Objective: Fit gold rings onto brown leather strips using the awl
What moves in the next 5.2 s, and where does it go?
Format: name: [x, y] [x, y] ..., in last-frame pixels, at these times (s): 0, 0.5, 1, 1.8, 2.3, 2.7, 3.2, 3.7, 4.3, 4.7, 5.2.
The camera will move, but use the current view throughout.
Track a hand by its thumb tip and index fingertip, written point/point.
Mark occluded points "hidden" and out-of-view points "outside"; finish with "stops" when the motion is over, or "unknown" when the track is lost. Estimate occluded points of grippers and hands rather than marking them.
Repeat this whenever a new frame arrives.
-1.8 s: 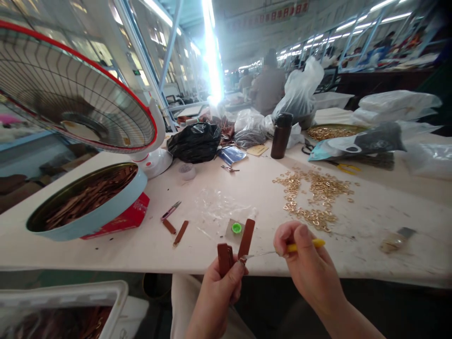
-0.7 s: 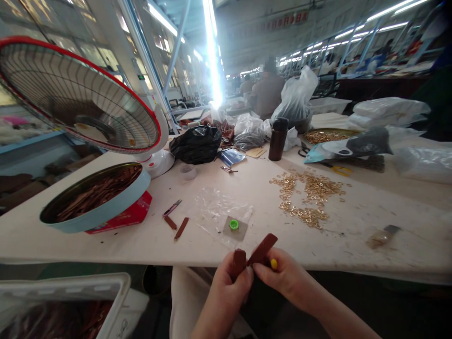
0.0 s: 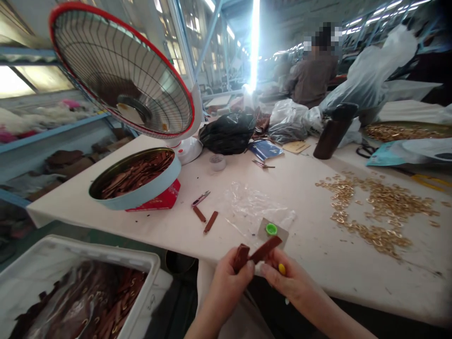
yellow-handled awl: [282, 269] [277, 275] [312, 313] [300, 293] [344, 334] [353, 330] [363, 327] [351, 318] [370, 337] [363, 319] [359, 317]
bundle of brown leather strips: [241, 258] [195, 239] [209, 236] [238, 230] [269, 261] [295, 291] [290, 302] [282, 302] [286, 301] [283, 297] [283, 292]
brown leather strip: [266, 249] [209, 219] [222, 224] [250, 236] [287, 268] [312, 284] [324, 275] [321, 278] [342, 293] [337, 290] [331, 286]
small gold ring: hidden hidden hidden [257, 264] [305, 318] [305, 315] [305, 311] [305, 307] [310, 311] [307, 307] [305, 306]
left hand: [246, 258]/[243, 260] [200, 229]/[205, 230] unknown
right hand: [263, 265]/[262, 262] [252, 268]/[255, 279] [280, 302]/[282, 312] [275, 288]/[272, 280] outside/[300, 312] [313, 318]/[313, 321] [320, 296]/[310, 305] [312, 298]/[297, 296] [325, 314]/[314, 313] [328, 301]/[321, 321] [322, 300]/[315, 316]

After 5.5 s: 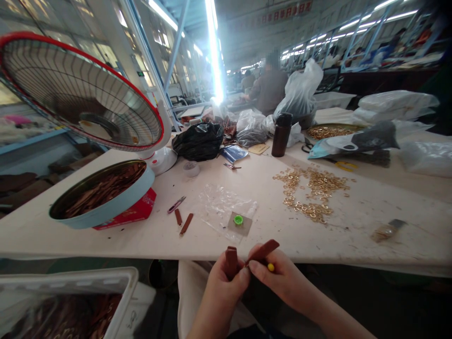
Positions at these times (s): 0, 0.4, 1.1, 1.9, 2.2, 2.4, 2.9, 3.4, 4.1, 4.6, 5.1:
yellow-handled awl: [270, 267] [276, 271] [280, 268] [287, 273] [289, 273] [287, 276] [278, 267] [275, 263] [283, 276] [264, 262] [254, 244]
bundle of brown leather strips: [231, 262] [230, 261] [232, 263] [232, 263] [236, 266] [241, 268] [235, 263] [233, 259] [245, 277] [230, 266] [235, 261]
brown leather strip: [263, 250] [275, 258] [276, 260] [282, 264] [284, 263] [284, 267] [273, 258] [268, 252] [276, 262] [260, 253] [221, 240]
small gold ring: [246, 266] [250, 265] [249, 264] [253, 266] [256, 267] [254, 265] [250, 261] [253, 266] [257, 273] [241, 263] hidden
left hand: [254, 266]/[244, 270] [252, 266]/[246, 270] [251, 264]/[245, 269] [253, 264]/[248, 272] [257, 269]/[250, 271] [259, 269]/[252, 274] [252, 261]/[246, 269] [250, 259]/[246, 267] [263, 275]/[255, 284] [245, 265]/[238, 274] unknown
right hand: [249, 262]/[250, 270] [253, 266]/[256, 272] [254, 265]/[256, 268] [257, 267]/[261, 272] [259, 270]/[264, 273] [259, 270]/[263, 273] [254, 267]/[256, 270] [253, 260]/[254, 269] [261, 275]/[264, 277] [242, 264]/[245, 267] [236, 237]/[234, 247]

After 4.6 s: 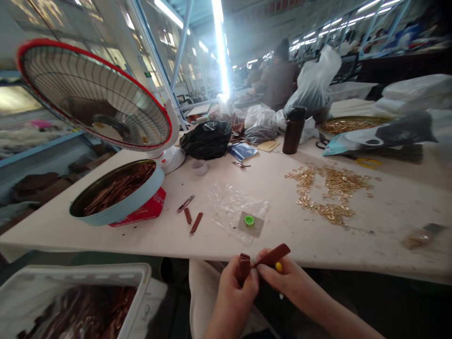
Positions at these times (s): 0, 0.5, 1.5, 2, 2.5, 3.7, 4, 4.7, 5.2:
yellow-handled awl: [279, 266] [267, 246] [303, 284] [343, 221] [348, 236] [314, 274] [309, 274] [328, 298] [320, 303]
bundle of brown leather strips: [243, 268] [247, 264] [256, 254] [259, 248] [261, 243] [264, 252] [259, 250] [270, 263] [272, 271]
brown leather strip: [273, 256] [232, 241] [185, 224] stops
brown leather strip: hidden hidden [249, 263] [252, 257] [254, 252] [259, 266] [257, 260] [261, 271] [266, 278]
small gold ring: hidden hidden hidden hidden [328, 227] [286, 262] [284, 263] [293, 283] hidden
right hand: [256, 268]/[259, 270] [249, 239]/[246, 248] [283, 277]/[292, 290] [346, 221]/[345, 221] [334, 229]/[333, 232] [288, 266]/[289, 274] [286, 263]/[288, 273] [299, 282]/[294, 293] [290, 293]/[302, 313]

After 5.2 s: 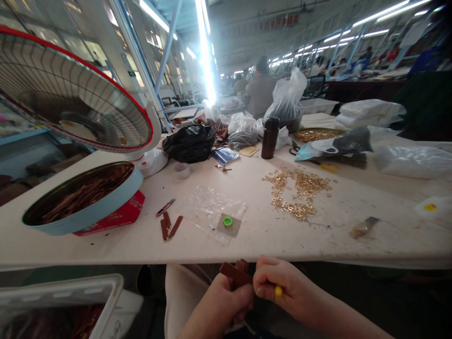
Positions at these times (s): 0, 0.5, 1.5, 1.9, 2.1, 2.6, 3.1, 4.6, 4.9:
yellow-handled awl: [278, 291] [272, 291] [276, 262] [273, 261] [270, 259] [269, 254] [271, 258] [274, 277] [277, 274]
bundle of brown leather strips: [242, 267] [243, 268] [239, 271] [236, 267] [235, 266] [232, 262] [236, 263] [250, 289] [256, 292]
brown leather strip: [235, 274] [240, 275] [258, 243] [257, 242] [261, 244] [263, 243] [264, 244] [259, 254] [261, 254]
small gold ring: hidden hidden [260, 278] [252, 273] [251, 271] [246, 267] [250, 263] hidden hidden
left hand: [259, 288]/[251, 296] [249, 297]/[251, 293] [258, 278]/[255, 274] [255, 268]/[248, 278] [251, 265]/[246, 276] [248, 261]/[244, 270] [249, 262]/[250, 270] [250, 286]/[258, 287] [254, 287]/[261, 287]
right hand: [255, 285]/[264, 302] [257, 293]/[259, 299] [254, 255]/[257, 265] [253, 256]/[250, 261] [251, 263]/[250, 264] [250, 250]/[250, 260] [250, 251]/[248, 256] [254, 269]/[253, 278] [254, 269]/[252, 276]

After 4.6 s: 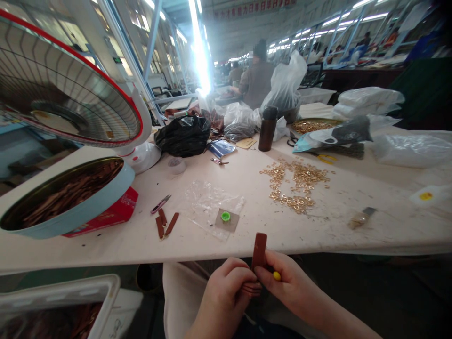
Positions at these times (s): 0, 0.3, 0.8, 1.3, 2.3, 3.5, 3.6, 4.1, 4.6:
yellow-handled awl: [276, 276] [280, 273] [276, 275] [281, 284] [276, 282] [273, 285] [273, 270] [277, 267] [300, 235]
bundle of brown leather strips: [251, 288] [257, 291] [242, 276] [235, 272] [235, 270] [230, 272] [231, 271] [233, 266] [238, 252]
brown leather strip: [259, 251] [262, 252] [261, 253] [261, 262] [260, 262] [258, 265] [259, 252] [263, 249] [288, 220]
small gold ring: hidden hidden [256, 281] [254, 281] hidden [244, 277] [247, 273] [249, 272] [252, 262]
left hand: [251, 285]/[259, 287] [255, 286]/[262, 286] [258, 284]/[251, 281] [260, 286]/[246, 280] [256, 275]/[253, 270] [252, 278]/[245, 279] [249, 278]/[242, 271] [253, 273]/[246, 268] [257, 256]/[253, 252]
right hand: [254, 269]/[254, 278] [255, 269]/[253, 275] [255, 271]/[254, 276] [258, 271]/[256, 283] [255, 271]/[251, 280] [252, 272]/[250, 285] [253, 263]/[252, 275] [259, 257]/[264, 272] [282, 227]/[280, 238]

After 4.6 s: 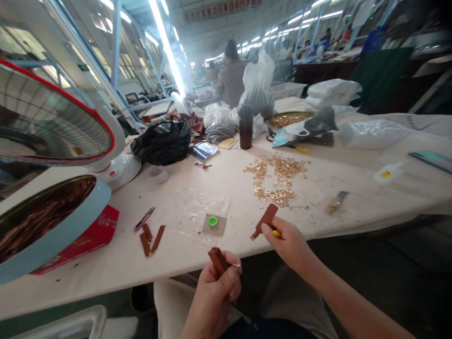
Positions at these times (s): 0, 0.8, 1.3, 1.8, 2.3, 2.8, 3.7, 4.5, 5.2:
yellow-handled awl: [276, 234] hidden hidden [212, 335] [255, 315] [257, 294] [240, 238] [240, 261] [245, 273]
bundle of brown leather strips: [218, 262] outside outside [172, 323] [220, 305] [230, 257] [196, 253] [193, 258] [209, 264]
brown leather strip: [265, 220] [162, 306] hidden hidden hidden hidden hidden hidden hidden
brown leather strip: hidden hidden hidden [155, 307] [203, 290] [224, 259] [200, 263] [194, 264] [205, 278]
small gold ring: [237, 266] [238, 238] [238, 238] [238, 238] [238, 238] [238, 238] [237, 234] [225, 260] [230, 270]
left hand: [236, 263]/[233, 258] [168, 334]/outside [134, 322]/[141, 318] [155, 307]/[167, 297] [210, 287]/[217, 282] [240, 255]/[242, 260] [215, 252]/[216, 252] [215, 260]/[211, 263] [221, 270]/[219, 270]

